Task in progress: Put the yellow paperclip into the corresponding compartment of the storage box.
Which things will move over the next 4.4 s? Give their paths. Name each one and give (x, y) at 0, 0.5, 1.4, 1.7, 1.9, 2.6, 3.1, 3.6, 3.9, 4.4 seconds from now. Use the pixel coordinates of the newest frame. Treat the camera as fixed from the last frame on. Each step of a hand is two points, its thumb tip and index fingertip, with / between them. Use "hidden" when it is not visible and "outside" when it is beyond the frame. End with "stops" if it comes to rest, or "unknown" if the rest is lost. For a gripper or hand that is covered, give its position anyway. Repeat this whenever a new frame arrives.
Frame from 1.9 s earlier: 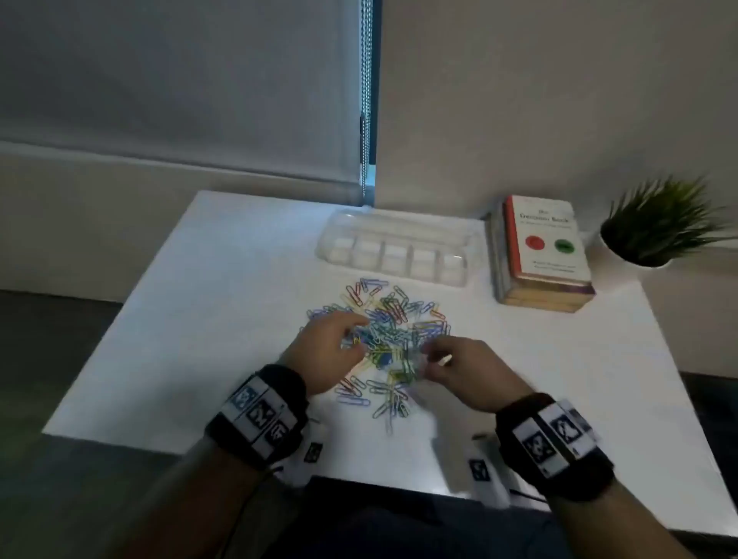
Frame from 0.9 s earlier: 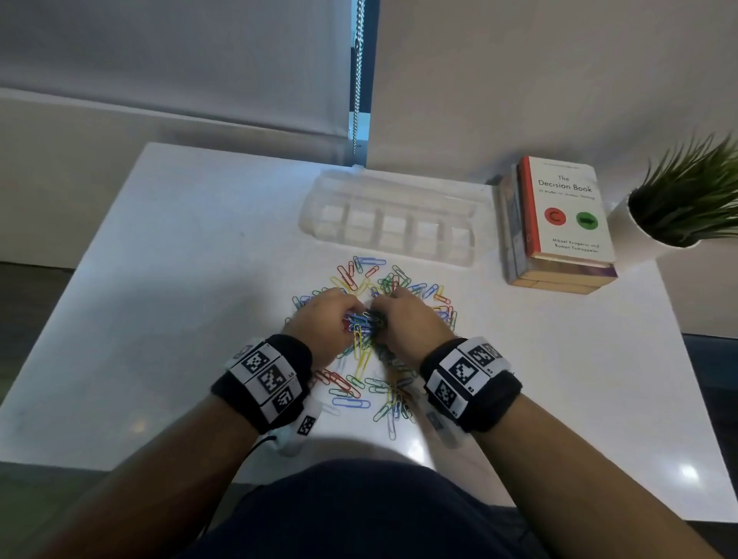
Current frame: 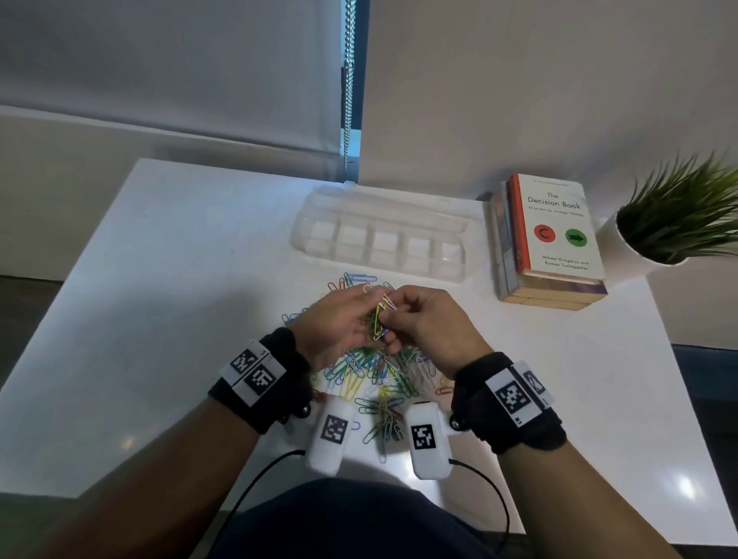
clear plastic storage box: (381, 235) (379, 231) (369, 258) stops
yellow paperclip: (377, 322) (404, 285) (374, 301) (367, 295) (355, 293) (352, 291) (366, 292) (348, 292) (347, 292) (338, 289)
green paperclip: hidden hidden hidden hidden hidden hidden (361, 270) (332, 269) (331, 269) (320, 267)
white paperclip: (389, 303) (412, 265) (380, 273) (383, 269) (405, 257) (415, 282) hidden hidden hidden hidden
blue paperclip: hidden hidden hidden hidden (368, 294) (366, 293) (372, 282) (377, 271) hidden hidden
left hand: (386, 285)/(402, 304) (350, 249)/(358, 238) (375, 272)/(398, 273) (370, 271)/(384, 270) (361, 272)/(374, 270) (356, 268)/(369, 269) (366, 278)/(381, 268) (344, 273)/(358, 268) (349, 273)/(361, 266) (336, 271)/(350, 264)
right hand: (381, 315)/(377, 310) (406, 284)/(410, 285) (379, 281)/(367, 274) (387, 270)/(380, 287) (407, 262)/(408, 283) (428, 267)/(429, 273) (382, 285)/(386, 286) (385, 260)/(383, 261) (359, 281)/(366, 273) (354, 281)/(359, 288)

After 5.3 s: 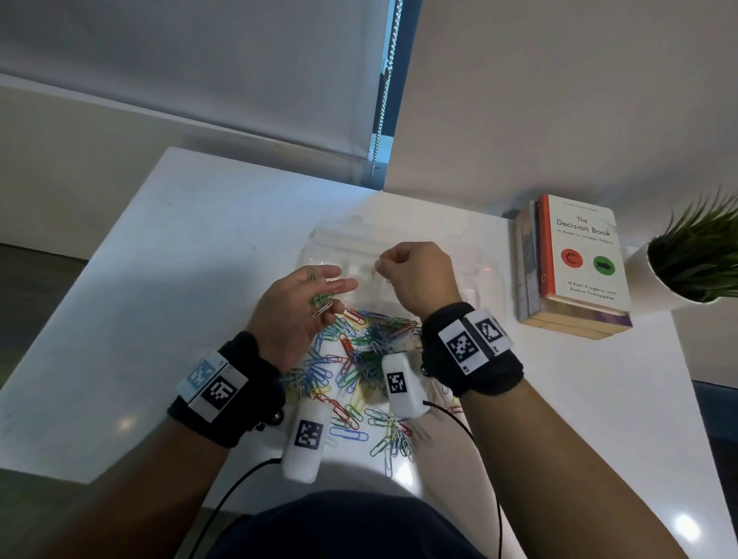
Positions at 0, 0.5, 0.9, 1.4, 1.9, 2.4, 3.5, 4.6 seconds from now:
yellow paperclip: (375, 272) hidden hidden hidden hidden hidden hidden (365, 292)
green paperclip: (314, 275) (304, 264) (285, 267) (394, 267) (428, 264) (415, 301) hidden (462, 302)
red paperclip: hidden (326, 283) (322, 268) (323, 273) (323, 278) stops
left hand: (324, 280)/(339, 277) (312, 270)/(325, 271) (292, 268)/(314, 264) (401, 279)/(423, 266) (401, 292)/(410, 241) (394, 306)/(408, 245) (417, 309)/(414, 266) (357, 335)/(364, 325)
right hand: (377, 261)/(378, 267) (334, 281)/(332, 272) (334, 258)/(332, 253) (402, 265)/(396, 258) (443, 271)/(449, 272) (421, 304)/(425, 304) (453, 294)/(446, 289) (376, 396)/(366, 337)

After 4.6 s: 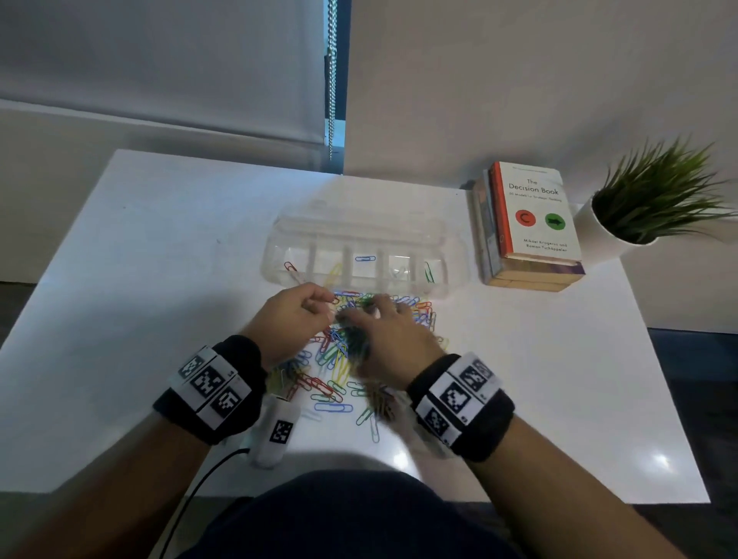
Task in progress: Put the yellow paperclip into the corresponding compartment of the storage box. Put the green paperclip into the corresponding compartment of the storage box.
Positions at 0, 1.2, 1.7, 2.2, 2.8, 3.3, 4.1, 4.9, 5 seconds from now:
bunch of colored paperclips: (352, 334) (347, 294) (340, 299) (330, 312) (327, 314) (327, 304) (333, 305) (339, 286) (336, 284)
green paperclip: hidden hidden hidden (345, 315) (354, 303) (360, 291) (373, 285) (387, 274) (387, 273)
left hand: (331, 313)/(336, 302) (323, 273)/(346, 292) (344, 279)/(366, 275) (338, 291)/(362, 286) (336, 292)/(353, 299) (340, 311)/(343, 300) (347, 297)/(355, 294) (367, 286)/(372, 286) (362, 282)/(369, 284)
right hand: (356, 368)/(340, 314) (357, 303)/(353, 303) (365, 297)/(346, 285) (356, 316)/(352, 316) (363, 302)/(361, 299) (377, 285)/(377, 286) (375, 298)/(379, 295) (393, 288)/(389, 280) (393, 286)/(391, 279)

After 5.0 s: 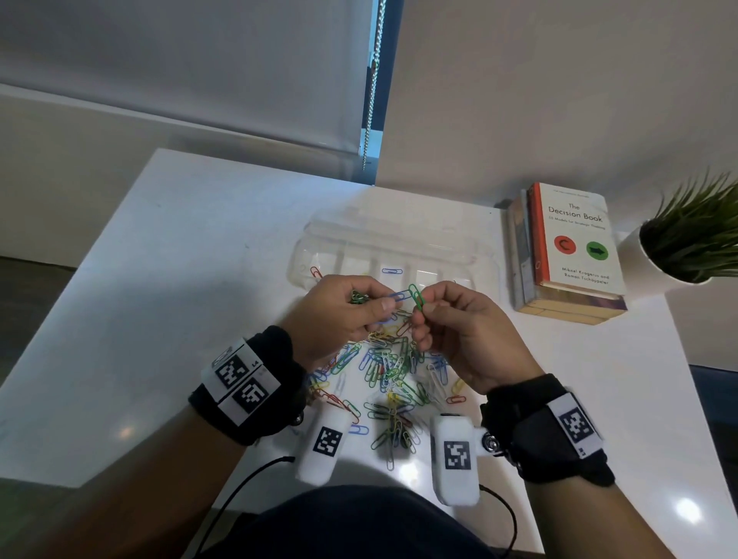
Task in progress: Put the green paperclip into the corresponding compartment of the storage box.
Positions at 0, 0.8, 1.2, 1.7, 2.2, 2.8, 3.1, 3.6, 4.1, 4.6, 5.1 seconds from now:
bunch of colored paperclips: (362, 303) (366, 313) (369, 315) (357, 296) (354, 314) (370, 324) (364, 332) (343, 327) (344, 309) (372, 311) (375, 292)
green paperclip: (416, 296) (408, 285) (409, 273) (399, 312) (445, 280) hidden hidden hidden hidden hidden hidden
blue paperclip: (400, 296) (395, 293) (402, 299) (401, 293) (394, 280) hidden hidden hidden hidden hidden hidden
linked blue and white paperclips: hidden hidden hidden hidden hidden hidden (377, 306) (397, 306) (416, 286) (428, 283) (419, 279)
left hand: (389, 302)/(397, 306) (383, 296)/(391, 308) (388, 304)/(394, 316) (390, 293)/(393, 302) (357, 299)/(380, 298) (387, 306)/(412, 264) (378, 318)/(411, 274) (366, 316)/(400, 272) (352, 293)/(375, 271) (379, 289)/(398, 273) (402, 288)/(408, 307)
right hand: (422, 309)/(421, 303) (425, 299)/(428, 290) (427, 286)/(435, 277) (409, 295)/(405, 300) (465, 264)/(453, 268) (410, 289)/(407, 292) (382, 301)/(381, 314) (412, 312)/(406, 301) (449, 277)/(444, 284) (458, 273)/(451, 279) (450, 274)/(446, 272)

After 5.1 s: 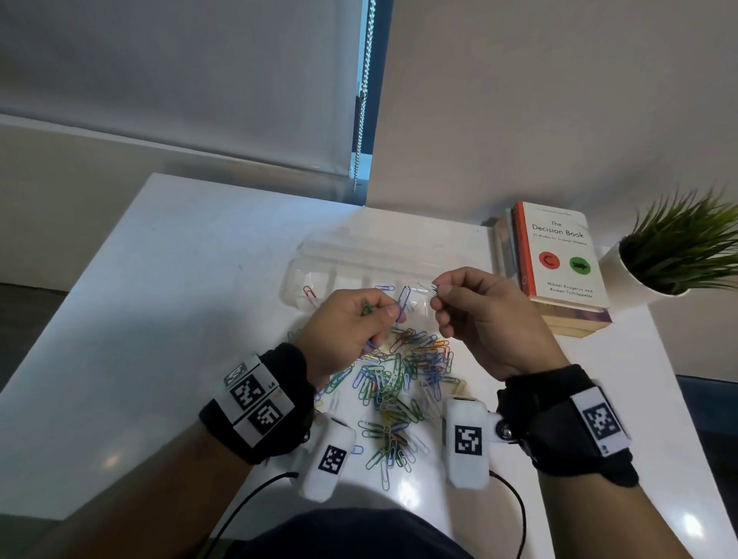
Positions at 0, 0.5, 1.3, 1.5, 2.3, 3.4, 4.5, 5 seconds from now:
bunch of colored paperclips: (367, 310) (362, 299) (365, 309) (357, 302) (367, 304) (359, 294) (347, 310) (345, 307)
linked blue and white paperclips: (409, 296) (404, 298) (411, 306) (405, 305) (418, 319) (399, 313) (389, 322) (379, 320)
left hand: (393, 306)/(399, 324) (382, 298)/(389, 319) (382, 313)/(382, 333) (377, 300)/(369, 327) (391, 309)/(373, 332) (381, 291)/(390, 309) (369, 312)/(369, 337) (362, 310)/(370, 333)
right hand: (439, 291)/(435, 290) (433, 303)/(429, 302) (444, 301)/(440, 303) (442, 305)/(437, 309) (444, 296)/(431, 301) (428, 304)/(418, 300) (424, 321)/(410, 318) (417, 282)/(414, 276)

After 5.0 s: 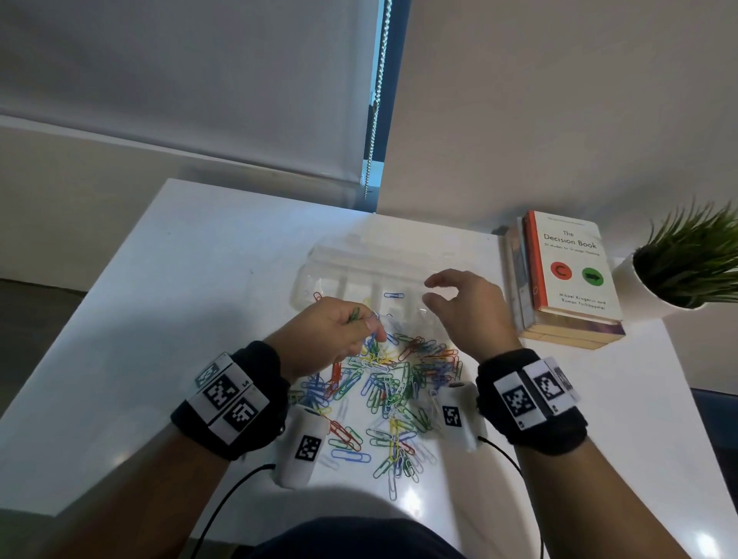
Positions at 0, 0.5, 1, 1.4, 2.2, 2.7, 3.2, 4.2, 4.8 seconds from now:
bunch of colored paperclips: (355, 315) (358, 313) (367, 305) (369, 310) (367, 291) (368, 288) (357, 275) (383, 291) (382, 292)
linked blue and white paperclips: (389, 328) (388, 327) (397, 313) (411, 303) (415, 288) (415, 288) (409, 315) (418, 302) (430, 298)
left hand: (372, 318)/(379, 341) (382, 319)/(388, 346) (382, 310)/(386, 333) (388, 318)/(390, 340) (391, 285)/(387, 312) (393, 284)/(393, 313) (379, 275)/(400, 277) (405, 297)/(402, 319) (410, 293)/(404, 314)
right hand: (427, 290)/(424, 285) (403, 316)/(402, 319) (404, 319)/(398, 318) (427, 305)/(425, 304) (417, 312)/(414, 312) (416, 310)/(416, 314) (421, 305)/(413, 310) (429, 298)/(424, 298) (433, 304)/(432, 308)

